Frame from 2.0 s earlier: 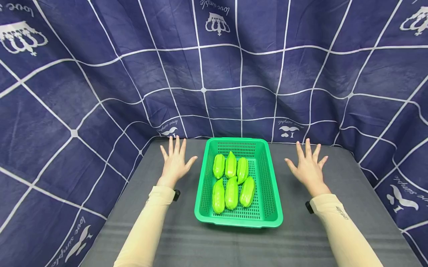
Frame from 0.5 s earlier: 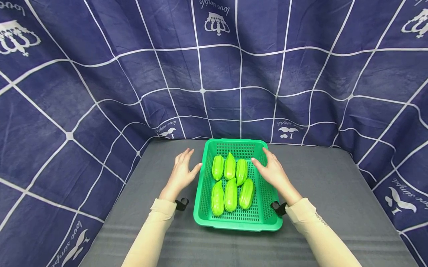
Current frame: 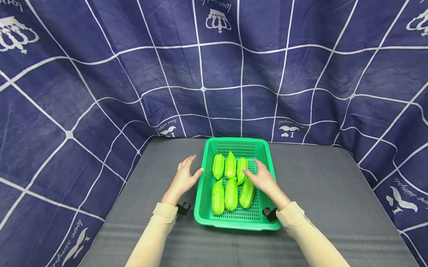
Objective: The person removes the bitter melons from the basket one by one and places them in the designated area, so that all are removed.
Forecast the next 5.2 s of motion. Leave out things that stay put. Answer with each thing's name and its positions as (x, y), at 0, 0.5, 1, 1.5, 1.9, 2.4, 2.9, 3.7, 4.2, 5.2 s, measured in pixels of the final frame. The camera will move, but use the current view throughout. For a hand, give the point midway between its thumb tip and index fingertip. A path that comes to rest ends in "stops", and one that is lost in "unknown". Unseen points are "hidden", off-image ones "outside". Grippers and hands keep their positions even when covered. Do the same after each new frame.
green bitter melon: (247, 194) (247, 194) (247, 194) (246, 194) (248, 192) (250, 183) (265, 162) (289, 166) (286, 175) (284, 176)
left hand: (195, 163) (197, 167) (199, 169) stops
right hand: (249, 164) (248, 172) (248, 180) (247, 185) (247, 186) (251, 177) (267, 157) (291, 162) (288, 172) (289, 169)

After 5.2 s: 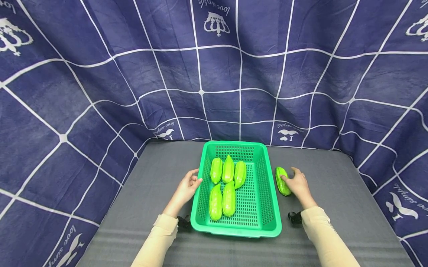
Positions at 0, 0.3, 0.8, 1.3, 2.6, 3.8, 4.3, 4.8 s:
green bitter melon: (240, 174) (240, 174) (240, 174) (240, 174) (239, 174) (251, 155) (275, 151) (293, 156)
right hand: (288, 173) (287, 159) (269, 147) (246, 156) (241, 173) (253, 154) (278, 150) (297, 156)

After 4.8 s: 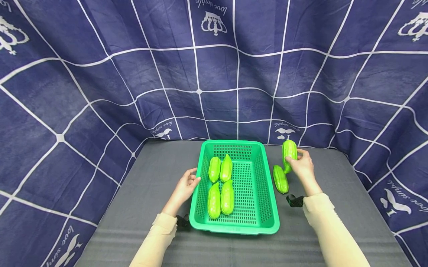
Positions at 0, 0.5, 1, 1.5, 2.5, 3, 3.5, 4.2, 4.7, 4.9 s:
green bitter melon: (290, 154) (294, 167) (293, 176) stops
right hand: (294, 155) (298, 168) (297, 176) (297, 178) (283, 151) (255, 145) (234, 152) (226, 166) (227, 171) (226, 171)

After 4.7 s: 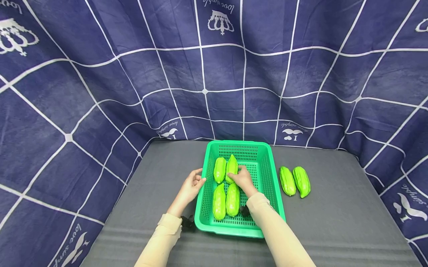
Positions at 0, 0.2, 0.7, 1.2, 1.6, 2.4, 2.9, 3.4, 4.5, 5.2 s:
green bitter melon: (231, 169) (231, 169) (234, 160) (247, 147) (272, 143) (309, 156) (318, 169) (318, 180) (316, 182) (316, 183)
right hand: (232, 172) (232, 172) (234, 162) (248, 150) (275, 145) (315, 160) (325, 171) (325, 181) (324, 184) (318, 166)

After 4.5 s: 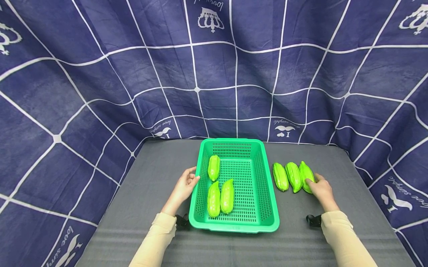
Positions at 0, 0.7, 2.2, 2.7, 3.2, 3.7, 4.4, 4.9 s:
right hand: (315, 179) (309, 161) (239, 157) (228, 167) (224, 177) (225, 184) (222, 192) (222, 195)

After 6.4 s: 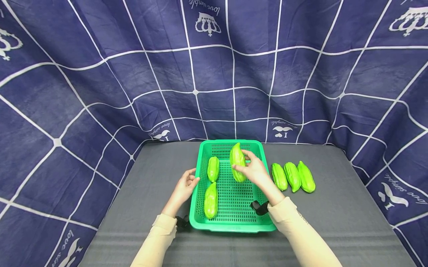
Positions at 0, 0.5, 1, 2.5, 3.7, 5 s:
green bitter melon: (237, 163) (258, 156) (279, 161) (288, 205) stops
right hand: (236, 159) (258, 150) (281, 155) (288, 199) stops

